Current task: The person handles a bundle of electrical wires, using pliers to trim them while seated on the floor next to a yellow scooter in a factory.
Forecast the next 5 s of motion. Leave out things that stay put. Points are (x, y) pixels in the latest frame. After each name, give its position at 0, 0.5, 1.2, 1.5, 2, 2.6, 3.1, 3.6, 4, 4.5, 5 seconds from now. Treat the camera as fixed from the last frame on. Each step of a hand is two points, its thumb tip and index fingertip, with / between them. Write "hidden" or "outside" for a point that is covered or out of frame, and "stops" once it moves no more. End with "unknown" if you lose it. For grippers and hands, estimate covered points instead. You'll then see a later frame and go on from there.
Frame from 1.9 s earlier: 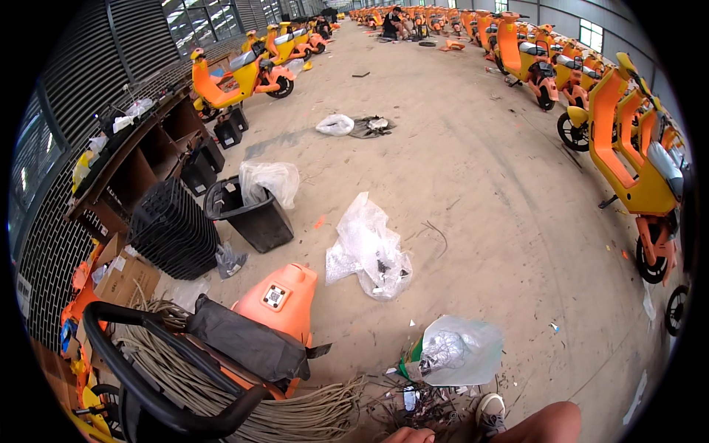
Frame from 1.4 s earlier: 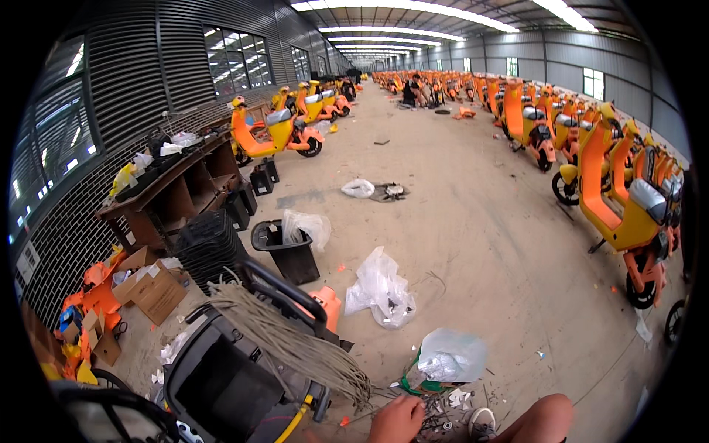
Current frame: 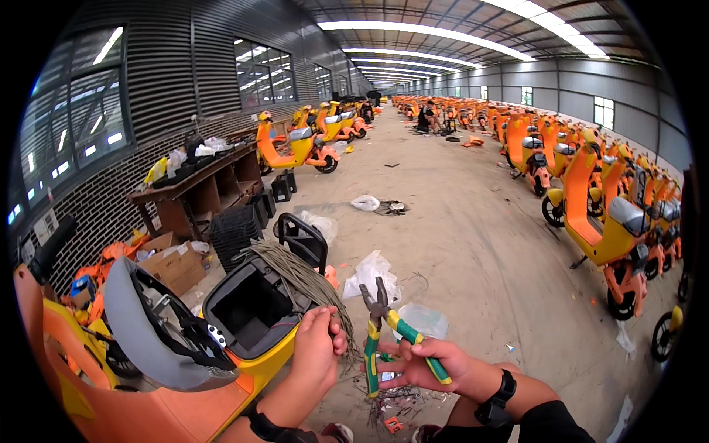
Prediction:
green and yellow pliers: (388, 330) (394, 351) (385, 345) (387, 352) (392, 345) (392, 334) (397, 340) (390, 342) stops
single grey electrical cable: (332, 315) (341, 316) (346, 311) (353, 319) (362, 321) (373, 323) (371, 321) (371, 330) stops
left hand: (328, 310)/(334, 310) (336, 316)/(341, 317) (343, 322)/(347, 323) (348, 326)/(353, 327) (356, 322)/(363, 328) (368, 323)/(375, 330) (367, 322)/(374, 326) (366, 329)/(372, 336) (365, 329)/(369, 334) (364, 329)/(366, 334) (366, 327)/(372, 334)
right hand: (413, 346)/(409, 355) (410, 368)/(390, 366) (397, 364)/(382, 361) (400, 378)/(388, 374) (404, 373)/(395, 370) (400, 363)/(394, 363) (407, 370)/(404, 371) (398, 375)/(400, 372) (394, 373)/(398, 371) (394, 372)/(403, 371) (396, 368)/(393, 362)

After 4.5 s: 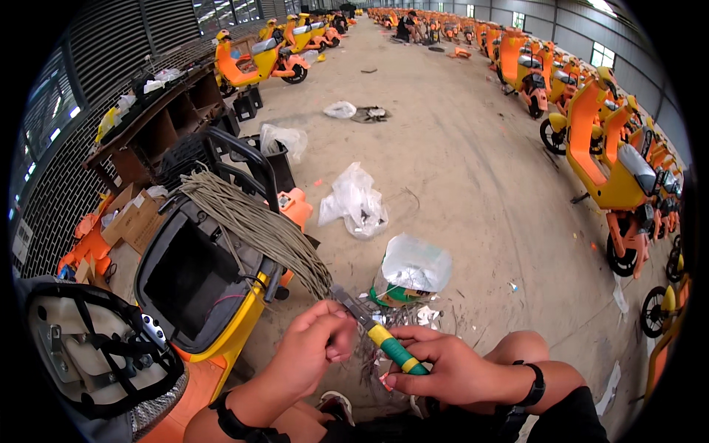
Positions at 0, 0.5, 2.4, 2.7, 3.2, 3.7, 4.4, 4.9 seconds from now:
green and yellow pliers: (380, 336) (381, 325) (406, 423) (399, 378) (390, 356) (390, 357) (398, 368) (395, 357)
single grey electrical cable: (350, 316) (350, 307) (360, 391) (363, 368) (359, 341) (359, 347) (355, 355) (355, 349)
left hand: (340, 314)/(344, 323) (343, 308)/(354, 320) (348, 396)/(359, 412) (356, 371)/(371, 383) (352, 346)/(367, 355) (351, 348)/(365, 363) (345, 358)/(362, 375) (346, 350)/(362, 367)
right hand: (393, 385)/(407, 373) (395, 371)/(390, 355) (440, 436)/(424, 433) (424, 412)/(402, 396) (415, 390)/(397, 362) (419, 399)/(400, 382) (431, 402)/(413, 395) (428, 399)/(408, 384)

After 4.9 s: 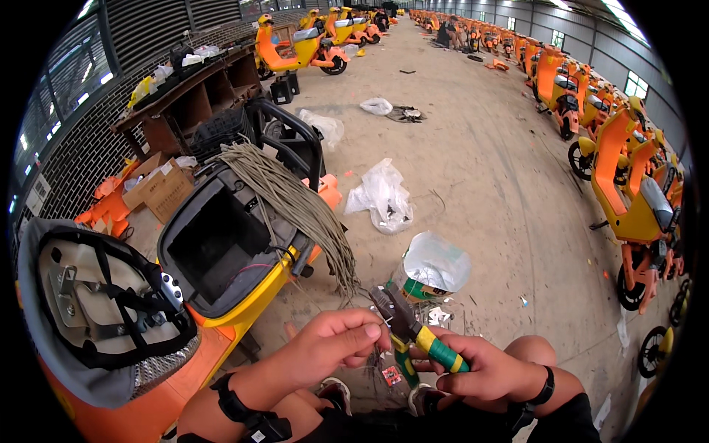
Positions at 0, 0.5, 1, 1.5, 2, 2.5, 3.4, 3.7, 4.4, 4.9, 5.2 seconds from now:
green and yellow pliers: (419, 338) (421, 334) (400, 354) (388, 365) stops
single grey electrical cable: (383, 326) (365, 295) (345, 281) (364, 306) (376, 334) (388, 354) (402, 357) (403, 360) (379, 366) (336, 320) (309, 287)
left hand: (375, 325)/(386, 345) (354, 301)/(365, 310) (345, 300)/(361, 304) (354, 318)/(360, 321) (371, 340)/(377, 342) (385, 361)/(378, 363) (400, 366)/(400, 372) (396, 369)/(396, 373) (367, 372)/(369, 380) (327, 346)/(336, 356) (295, 305)/(309, 311)
right hand: (440, 387)/(424, 369) (434, 360)/(425, 340) (410, 357)/(418, 351) (380, 356)/(381, 353) (383, 383)/(377, 367) (404, 359)/(393, 347) (420, 363)/(416, 358) (427, 364)/(426, 359) (453, 350)/(449, 345) (475, 326)/(469, 322) (461, 332)/(463, 328)

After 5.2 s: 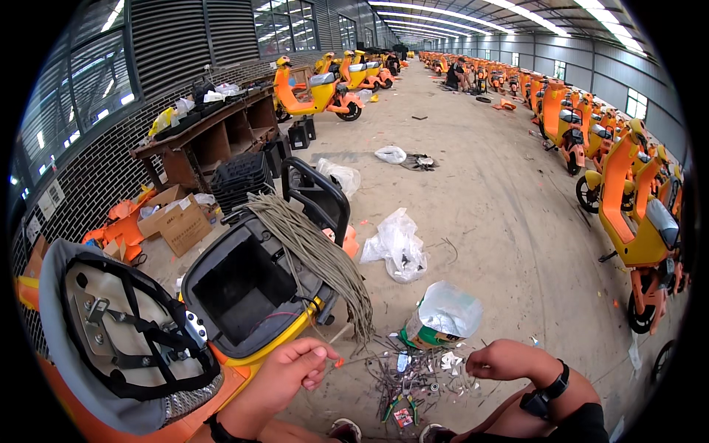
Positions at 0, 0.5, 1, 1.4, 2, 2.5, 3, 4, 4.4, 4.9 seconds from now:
green and yellow pliers: (401, 405) (401, 405) (401, 405) (401, 405) (401, 405) (401, 405) (401, 405) (417, 397) (420, 375) (409, 365)
single grey electrical cable: (336, 337) (371, 341) (410, 343) (420, 311) (452, 353) (386, 377) (354, 385) (380, 376) (385, 354) (388, 338)
left hand: (322, 353)/(335, 358) (357, 358)/(373, 361) (405, 347)/(403, 336) (425, 320)/(416, 295) (447, 355)/(441, 352) (385, 387)/(390, 387) (355, 394)/(364, 392) (376, 380)/(384, 382) (379, 360)/(391, 363) (386, 341)/(395, 341)
right hand: (473, 373)/(475, 370) (453, 394)/(449, 388) (418, 366)/(411, 339) (428, 333)/(425, 319) (457, 361)/(461, 355) (443, 346)/(454, 317) (393, 422)/(399, 416) (410, 389)/(414, 398) (416, 386)/(414, 387) (410, 379)/(403, 374)

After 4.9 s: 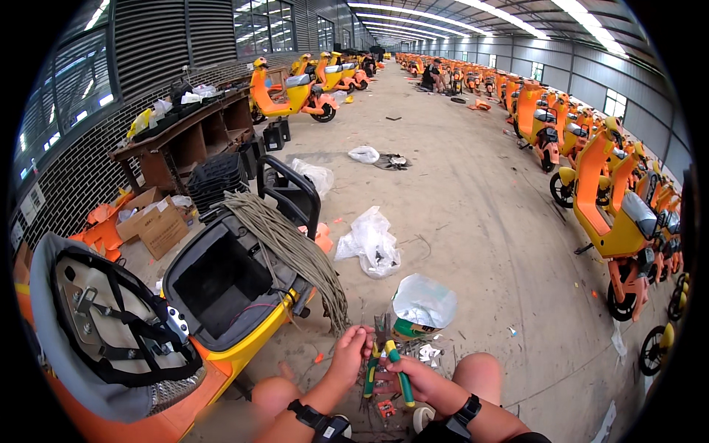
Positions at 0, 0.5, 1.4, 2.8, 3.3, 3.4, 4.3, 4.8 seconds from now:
green and yellow pliers: (385, 354) (387, 361) (391, 376) (399, 375) stops
single grey electrical cable: (363, 329) (332, 335) (372, 354) (378, 356) stops
left hand: (362, 332)/(371, 332) (331, 339)/(338, 337) (369, 356)/(373, 360) (379, 362)/(381, 363) stops
right hand: (388, 368)/(380, 364) (390, 375)/(382, 375) (395, 390)/(391, 394) (400, 391)/(403, 392) (399, 390)/(394, 390) (398, 389)/(392, 387) (399, 389)/(393, 387) (405, 388)/(394, 387)

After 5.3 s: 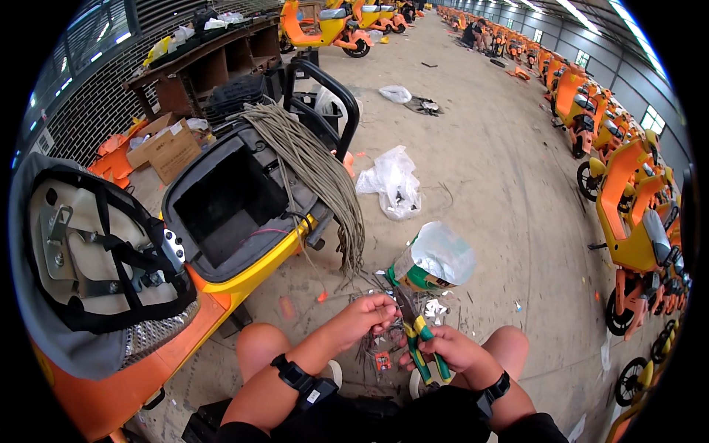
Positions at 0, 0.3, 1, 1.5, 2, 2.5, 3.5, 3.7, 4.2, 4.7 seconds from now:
green and yellow pliers: (419, 332) (422, 332) (430, 341) (407, 352) (401, 350) (384, 355) (376, 363) stops
single grey electrical cable: (397, 308) (398, 307) (398, 294) (368, 268) (368, 278) (355, 306) (391, 334) (392, 343) stops
left hand: (394, 308)/(398, 315) (392, 308)/(399, 315) (390, 296)/(398, 301) (367, 273)/(378, 273) (361, 281)/(370, 288) (348, 306)/(358, 310) (390, 340)/(392, 344) (389, 354)/(393, 358) (387, 350)/(387, 353) (377, 341)/(378, 346)
right hand: (422, 346)/(404, 343) (427, 346)/(405, 344) (436, 340)/(425, 341) (414, 346)/(418, 353) (401, 355)/(407, 358) (379, 362)/(383, 363) (398, 346)/(399, 333) (401, 352)/(403, 344) (399, 356)/(402, 347) (410, 350)/(406, 339)

